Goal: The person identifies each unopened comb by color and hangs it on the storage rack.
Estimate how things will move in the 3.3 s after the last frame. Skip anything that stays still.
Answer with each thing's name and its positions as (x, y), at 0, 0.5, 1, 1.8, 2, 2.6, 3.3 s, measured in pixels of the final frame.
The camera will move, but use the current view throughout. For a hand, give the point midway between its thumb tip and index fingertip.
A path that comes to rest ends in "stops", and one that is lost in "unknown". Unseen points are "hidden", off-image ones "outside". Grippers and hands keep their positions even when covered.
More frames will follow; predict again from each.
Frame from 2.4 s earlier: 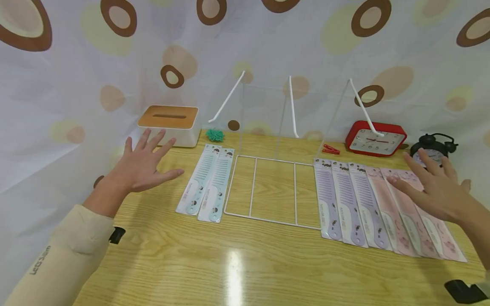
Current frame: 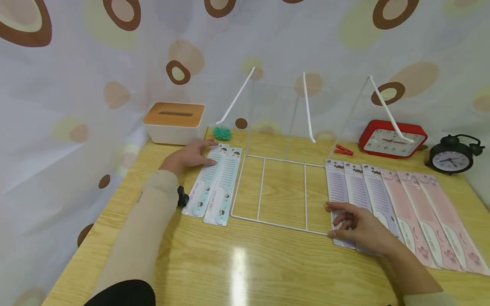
packaged light blue comb: (205, 180) (202, 188) (200, 192) (210, 176) (221, 181) (233, 167) (253, 117)
left hand: (224, 153) (225, 151) (212, 143) (198, 141) (206, 136) (222, 121) (251, 81)

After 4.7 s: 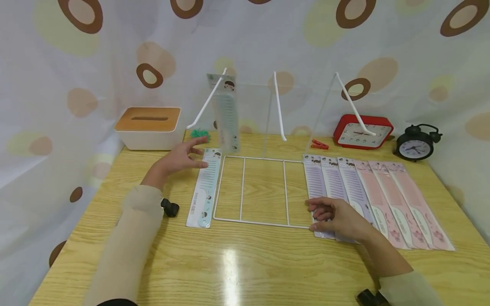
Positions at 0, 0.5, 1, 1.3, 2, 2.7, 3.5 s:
packaged light blue comb: (204, 188) (201, 198) (198, 212) (198, 201) (206, 180) (202, 170) (215, 135)
left hand: (216, 150) (212, 165) (203, 159) (200, 152) (179, 138) (193, 130) (215, 99)

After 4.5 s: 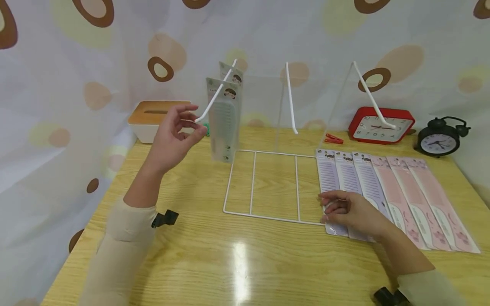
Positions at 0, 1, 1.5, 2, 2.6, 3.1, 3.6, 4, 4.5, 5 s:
packaged purple comb: (329, 183) (329, 183) (332, 192) (333, 193) (342, 191) (350, 191) (326, 200) (295, 195) (291, 182) (282, 124)
left hand: (209, 120) (236, 197) stops
right hand: (323, 204) (325, 163) (326, 161) (335, 151) (352, 138) (379, 137) (358, 156) (328, 136) (314, 124) (303, 85)

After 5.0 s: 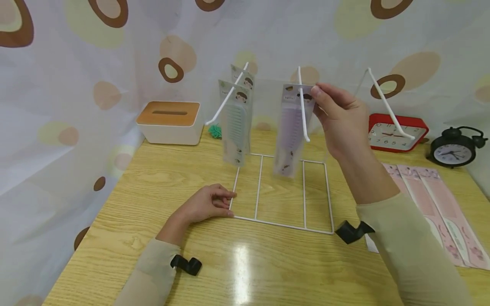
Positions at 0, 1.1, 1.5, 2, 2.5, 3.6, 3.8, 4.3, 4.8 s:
packaged purple comb: (293, 129) (291, 118) stops
packaged purple comb: (372, 244) (372, 244) (372, 244) (372, 244) (372, 206) (368, 205) (374, 201) (365, 194) (317, 191)
right hand: (316, 90) (324, 122) (344, 148) (355, 159) (354, 164) (375, 145) (384, 145) (387, 159) (337, 150)

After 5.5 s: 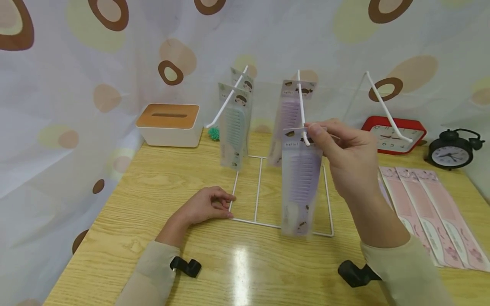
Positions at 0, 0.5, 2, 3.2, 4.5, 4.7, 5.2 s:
packaged purple comb: (302, 180) (294, 146) (290, 135) stops
packaged purple comb: (384, 194) (384, 194) (384, 194) (385, 214) (380, 179) (375, 180) (327, 190)
right hand: (311, 128) (307, 98) (336, 159) (363, 164) (411, 147) (408, 155) (344, 165)

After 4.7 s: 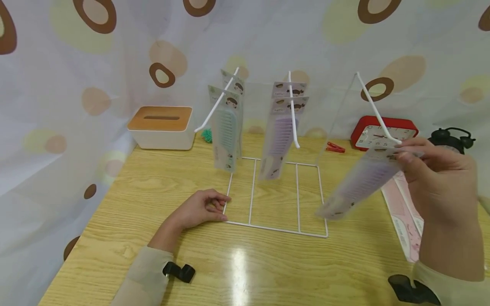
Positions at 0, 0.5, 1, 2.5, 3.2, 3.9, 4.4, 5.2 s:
packaged purple comb: (364, 182) (316, 196) (297, 197) (284, 158) stops
right hand: (398, 156) (334, 167) (310, 147) (310, 133) (329, 157) (367, 163) (375, 165) (375, 162)

